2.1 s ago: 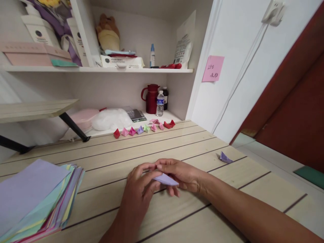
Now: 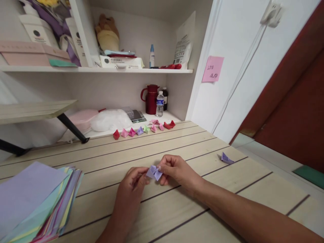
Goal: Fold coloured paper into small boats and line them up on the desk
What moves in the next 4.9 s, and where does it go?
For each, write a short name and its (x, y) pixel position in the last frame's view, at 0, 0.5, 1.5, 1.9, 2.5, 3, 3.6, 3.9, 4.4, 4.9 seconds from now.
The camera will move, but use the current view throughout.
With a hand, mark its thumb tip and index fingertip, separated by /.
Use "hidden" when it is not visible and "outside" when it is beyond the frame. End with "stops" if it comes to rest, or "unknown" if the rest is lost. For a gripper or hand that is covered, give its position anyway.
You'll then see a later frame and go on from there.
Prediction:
light purple origami paper: (154, 173) (156, 171) (146, 175) (151, 177) (155, 180) (146, 173) (148, 180) (156, 176) (165, 194) (171, 219)
left hand: (147, 175)/(149, 170) (148, 177)/(147, 172) (137, 167)/(142, 165) (140, 168)/(143, 171) (161, 187)/(158, 171) (146, 174)/(141, 166) (148, 178)/(147, 168) (146, 177)/(144, 168) (160, 180)/(163, 189) (171, 192)/(171, 205)
right hand: (155, 164)/(161, 170) (164, 165)/(166, 169) (158, 170)/(156, 170) (160, 166)/(156, 169) (160, 167)/(157, 171) (164, 158)/(158, 156) (156, 172)/(152, 173) (161, 160)/(160, 165) (164, 169)/(167, 172) (162, 187)/(165, 189)

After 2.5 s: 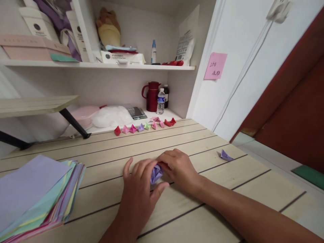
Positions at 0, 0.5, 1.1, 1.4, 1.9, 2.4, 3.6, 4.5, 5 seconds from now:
light purple origami paper: (156, 173) (147, 167) (149, 173) (156, 170) (165, 186) (171, 209) (152, 178) (160, 174) (158, 175)
left hand: (162, 180)/(159, 165) (147, 169)/(142, 161) (149, 172)/(148, 162) (147, 171)/(145, 162) (161, 173)/(163, 182) (171, 185)/(171, 197) (141, 173)/(140, 159) (153, 172)/(151, 169) (152, 169)/(152, 181)
right hand: (161, 162)/(157, 165) (165, 153)/(159, 151) (157, 166)/(153, 167) (162, 155)/(161, 159) (165, 163)/(167, 166) (162, 180)/(165, 182) (157, 180)/(146, 159) (156, 161)/(159, 166) (158, 173)/(152, 160)

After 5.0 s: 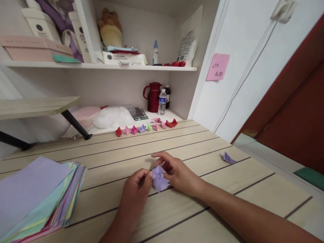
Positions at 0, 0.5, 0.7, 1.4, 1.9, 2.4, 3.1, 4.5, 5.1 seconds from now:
light purple origami paper: (159, 179) (161, 165) (155, 170) (156, 174) (161, 167) (147, 170) (152, 177) (153, 189) (159, 214)
left hand: (154, 173)/(154, 184) (153, 174)/(145, 159) (150, 175)/(146, 161) (144, 172)/(142, 160) (152, 173)/(150, 175) (142, 175)/(138, 186) (147, 171)/(143, 188) (146, 196)/(135, 168) (163, 237)/(168, 238)
right hand: (160, 176)/(153, 163) (170, 164)/(168, 164) (167, 170)/(165, 169) (164, 168)/(162, 168) (169, 166)/(162, 164) (161, 173)/(154, 154) (163, 167)/(156, 172) (162, 182)/(164, 180) (156, 202)/(157, 201)

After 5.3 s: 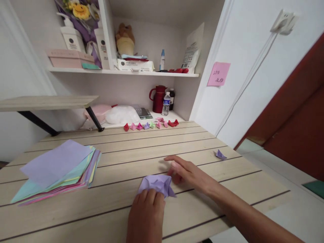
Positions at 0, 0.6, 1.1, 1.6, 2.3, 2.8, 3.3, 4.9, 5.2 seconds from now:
light purple origami paper: (157, 185) (156, 186) (162, 196) (160, 197) (159, 200) (160, 202) (165, 195) (169, 211) (170, 211)
left hand: (156, 202)/(162, 206) (156, 201)/(160, 205) (156, 211)/(155, 215) (154, 212)/(157, 213) (155, 217)/(161, 201) (148, 223)/(161, 206) unknown
right hand: (171, 167)/(164, 164) (172, 194)/(175, 191) (175, 187)/(180, 194) (174, 190)/(169, 189) (187, 211)/(180, 220) (163, 191)/(162, 181) (155, 172)/(158, 168) (193, 229)/(175, 196) (174, 183)/(171, 166)

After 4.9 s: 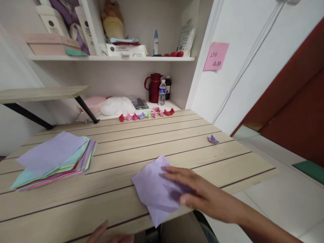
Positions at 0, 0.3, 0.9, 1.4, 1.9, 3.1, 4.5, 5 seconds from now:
light purple origami paper: (158, 189) (160, 190) (156, 174) (152, 166) (156, 153) (157, 197) (162, 213) (178, 214)
right hand: (179, 202)/(164, 176) (165, 165)/(163, 152) (163, 149)/(161, 143) (162, 168)/(164, 169) (175, 158)/(172, 161) (167, 184)/(175, 184) (182, 212)/(178, 207) (175, 194)/(177, 190)

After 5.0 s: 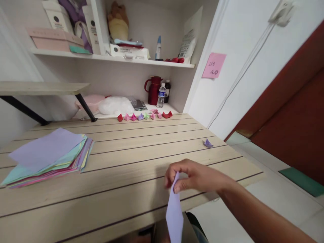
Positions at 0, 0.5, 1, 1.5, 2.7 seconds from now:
light purple origami paper: (175, 213) (163, 205) (153, 198) (150, 198) (153, 198)
right hand: (172, 193)/(174, 190) (145, 190)/(145, 193) (173, 233)/(156, 203) (162, 198)/(163, 194) (172, 199)/(163, 201)

